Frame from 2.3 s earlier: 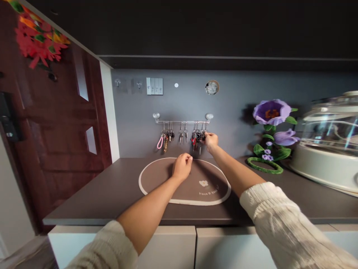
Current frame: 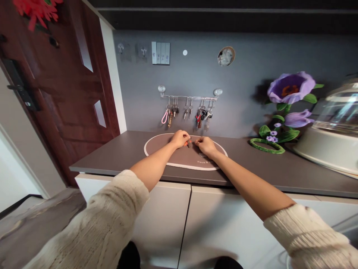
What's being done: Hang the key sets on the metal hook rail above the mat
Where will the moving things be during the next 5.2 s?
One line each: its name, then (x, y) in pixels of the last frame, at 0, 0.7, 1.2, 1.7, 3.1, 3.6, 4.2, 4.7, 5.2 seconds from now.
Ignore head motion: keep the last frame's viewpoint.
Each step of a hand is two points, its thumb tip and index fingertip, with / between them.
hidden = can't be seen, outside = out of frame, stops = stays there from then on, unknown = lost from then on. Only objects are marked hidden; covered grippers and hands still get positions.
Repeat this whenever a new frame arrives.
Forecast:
key ring with pink loop strap: (165, 117) (165, 117) (165, 117) (165, 117) (165, 117) (165, 117) (165, 117) (169, 109) (168, 108)
key set with brown strap: (170, 118) (170, 118) (170, 118) (170, 118) (170, 118) (170, 118) (170, 118) (173, 111) (171, 110)
key set with red strap: (199, 117) (199, 117) (199, 117) (199, 117) (199, 117) (199, 117) (199, 117) (203, 112) (207, 111)
silver keys with small red tag: (190, 142) (194, 136) (196, 134) (213, 122) (212, 116) (212, 116) (212, 116) (213, 112) (215, 110)
left hand: (190, 137)/(189, 140) (194, 130)/(194, 131) (197, 129)/(197, 131) (197, 134)/(196, 139) (193, 136)/(192, 131) (175, 150)/(161, 120) (169, 128)/(156, 114) (183, 113)/(167, 107) (177, 110)/(169, 107)
right hand: (197, 143)/(196, 146) (196, 134)/(196, 135) (199, 130)/(199, 132) (217, 115)/(218, 117) (215, 124)/(217, 123) (201, 147)/(218, 123) (210, 127)/(220, 117) (198, 113)/(219, 108) (205, 114)/(217, 105)

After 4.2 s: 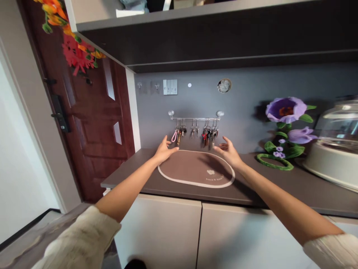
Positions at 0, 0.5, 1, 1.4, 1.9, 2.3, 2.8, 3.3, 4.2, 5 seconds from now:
key ring with pink loop strap: (175, 136) (177, 129) (176, 128) (179, 119) (185, 154) (178, 159) stops
key set with brown strap: (178, 137) (180, 130) (179, 130) (177, 132) (175, 162) stops
small black key fob: (185, 130) (185, 131) (182, 129) (182, 120) (189, 155) (183, 166) stops
key set with red strap: (204, 137) (207, 132) (211, 131) (212, 127) (203, 156) (197, 160) stops
key set with black heads: (213, 133) (213, 132) (215, 130) (215, 123) (206, 149) (199, 155) (199, 155) (199, 155) (199, 155) hidden
bunch of plain silver keys: (194, 132) (194, 132) (194, 132) (194, 132) (194, 132) (194, 134) (195, 127) (192, 152) (190, 160) hidden
left hand: (178, 148)/(167, 135) (190, 132)/(175, 127) (184, 130)/(177, 128) (185, 123)/(179, 118) (190, 157)/(187, 151) (184, 148)/(181, 151) (184, 154)/(182, 155) (179, 152)/(180, 152) (170, 143)/(170, 159) (177, 148)/(176, 148)
right hand: (214, 147)/(223, 136) (202, 132)/(221, 127) (209, 133)/(220, 125) (212, 122)/(214, 118) (201, 149)/(202, 150) (194, 134)/(199, 132) (196, 125)/(196, 127) (192, 148)/(195, 147) (212, 145)/(214, 161) (197, 150)/(195, 151)

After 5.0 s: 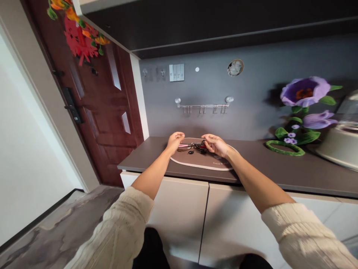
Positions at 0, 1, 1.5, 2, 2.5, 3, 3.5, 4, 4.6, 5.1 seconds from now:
key ring with pink loop strap: (183, 146) (188, 146) (184, 141) (187, 140) (184, 132) (182, 120) (182, 120) (182, 121) stops
left hand: (185, 135)/(184, 136) (191, 142)/(191, 144) (190, 135)/(189, 137) (191, 130)/(190, 132) (183, 125)/(184, 126) (177, 126)/(179, 127) (176, 127)/(179, 128) (177, 128)/(180, 129) (184, 132)/(185, 132) (192, 142)/(193, 143)
right hand: (206, 137)/(203, 138) (198, 140)/(195, 139) (194, 139)/(192, 138) (193, 133)/(193, 134) (189, 124)/(190, 126) (188, 112)/(187, 114) (185, 112)/(184, 114) unknown

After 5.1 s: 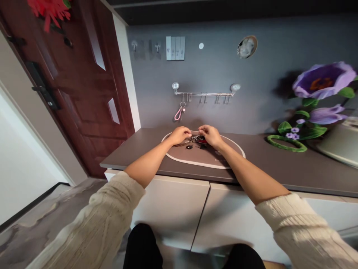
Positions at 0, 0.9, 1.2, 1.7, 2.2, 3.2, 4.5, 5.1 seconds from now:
key set with brown strap: (180, 144) (191, 139) (191, 139) (188, 138) (184, 136) (186, 133) (185, 111) (185, 112)
left hand: (191, 135)/(192, 136) (192, 140)/(194, 140) (192, 140)/(192, 141) (190, 133)/(190, 133) (190, 127)/(189, 127) (189, 122)/(189, 123) (178, 120)/(180, 122) (178, 119)/(180, 122)
right hand: (200, 131)/(198, 130) (201, 136)/(197, 135) (200, 136)/(197, 135) (199, 136)/(197, 136) (197, 131)/(195, 131) (195, 125)/(196, 127) (191, 102)/(189, 104) (191, 105)/(189, 107)

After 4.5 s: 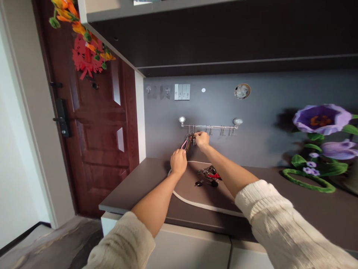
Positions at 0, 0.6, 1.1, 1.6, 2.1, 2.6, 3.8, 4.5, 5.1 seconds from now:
silver keys on small ring: hidden hidden hidden (200, 170) (200, 172) (199, 171) (204, 167) (202, 144) (196, 139)
left hand: (184, 151)/(186, 153) (184, 151)/(186, 153) (189, 154)/(190, 155) (196, 166)/(196, 166) (199, 171)/(197, 172) (197, 165)/(198, 166) (203, 161)/(203, 162) (191, 157)/(192, 159) (190, 155)/(191, 158)
right hand: (196, 134)/(193, 136) (196, 137)/(194, 138) (204, 137)/(202, 139) (209, 161)/(206, 160) (206, 171)/(202, 172) (206, 171)/(203, 170) (205, 162)/(206, 164) (204, 139)/(205, 142) (197, 132)/(195, 134)

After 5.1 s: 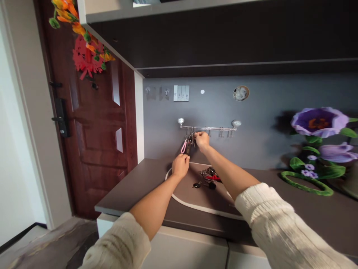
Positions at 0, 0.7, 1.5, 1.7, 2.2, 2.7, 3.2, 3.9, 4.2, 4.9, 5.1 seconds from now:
small black key fob: (197, 185) (197, 185) (197, 185) (197, 185) (197, 185) (196, 186) (194, 181) (196, 173) (198, 171) (202, 155) (201, 143)
left hand: (188, 156)/(189, 159) (188, 156)/(189, 159) (188, 157)/(189, 159) (190, 159)/(191, 161) (197, 177)/(196, 175) (194, 190)/(195, 184) (195, 178)/(194, 177) (198, 166)/(196, 166) (199, 166)/(197, 165) (194, 161)/(195, 165) (193, 160)/(193, 165)
right hand: (195, 133)/(194, 135) (196, 134)/(194, 136) (199, 139)/(197, 139) (201, 142)/(200, 142) (207, 169)/(205, 170) (205, 174)/(203, 175) (201, 174)/(200, 176) (198, 171)/(198, 170) (200, 168)/(200, 169) (205, 152)/(204, 154) (204, 141)/(202, 142)

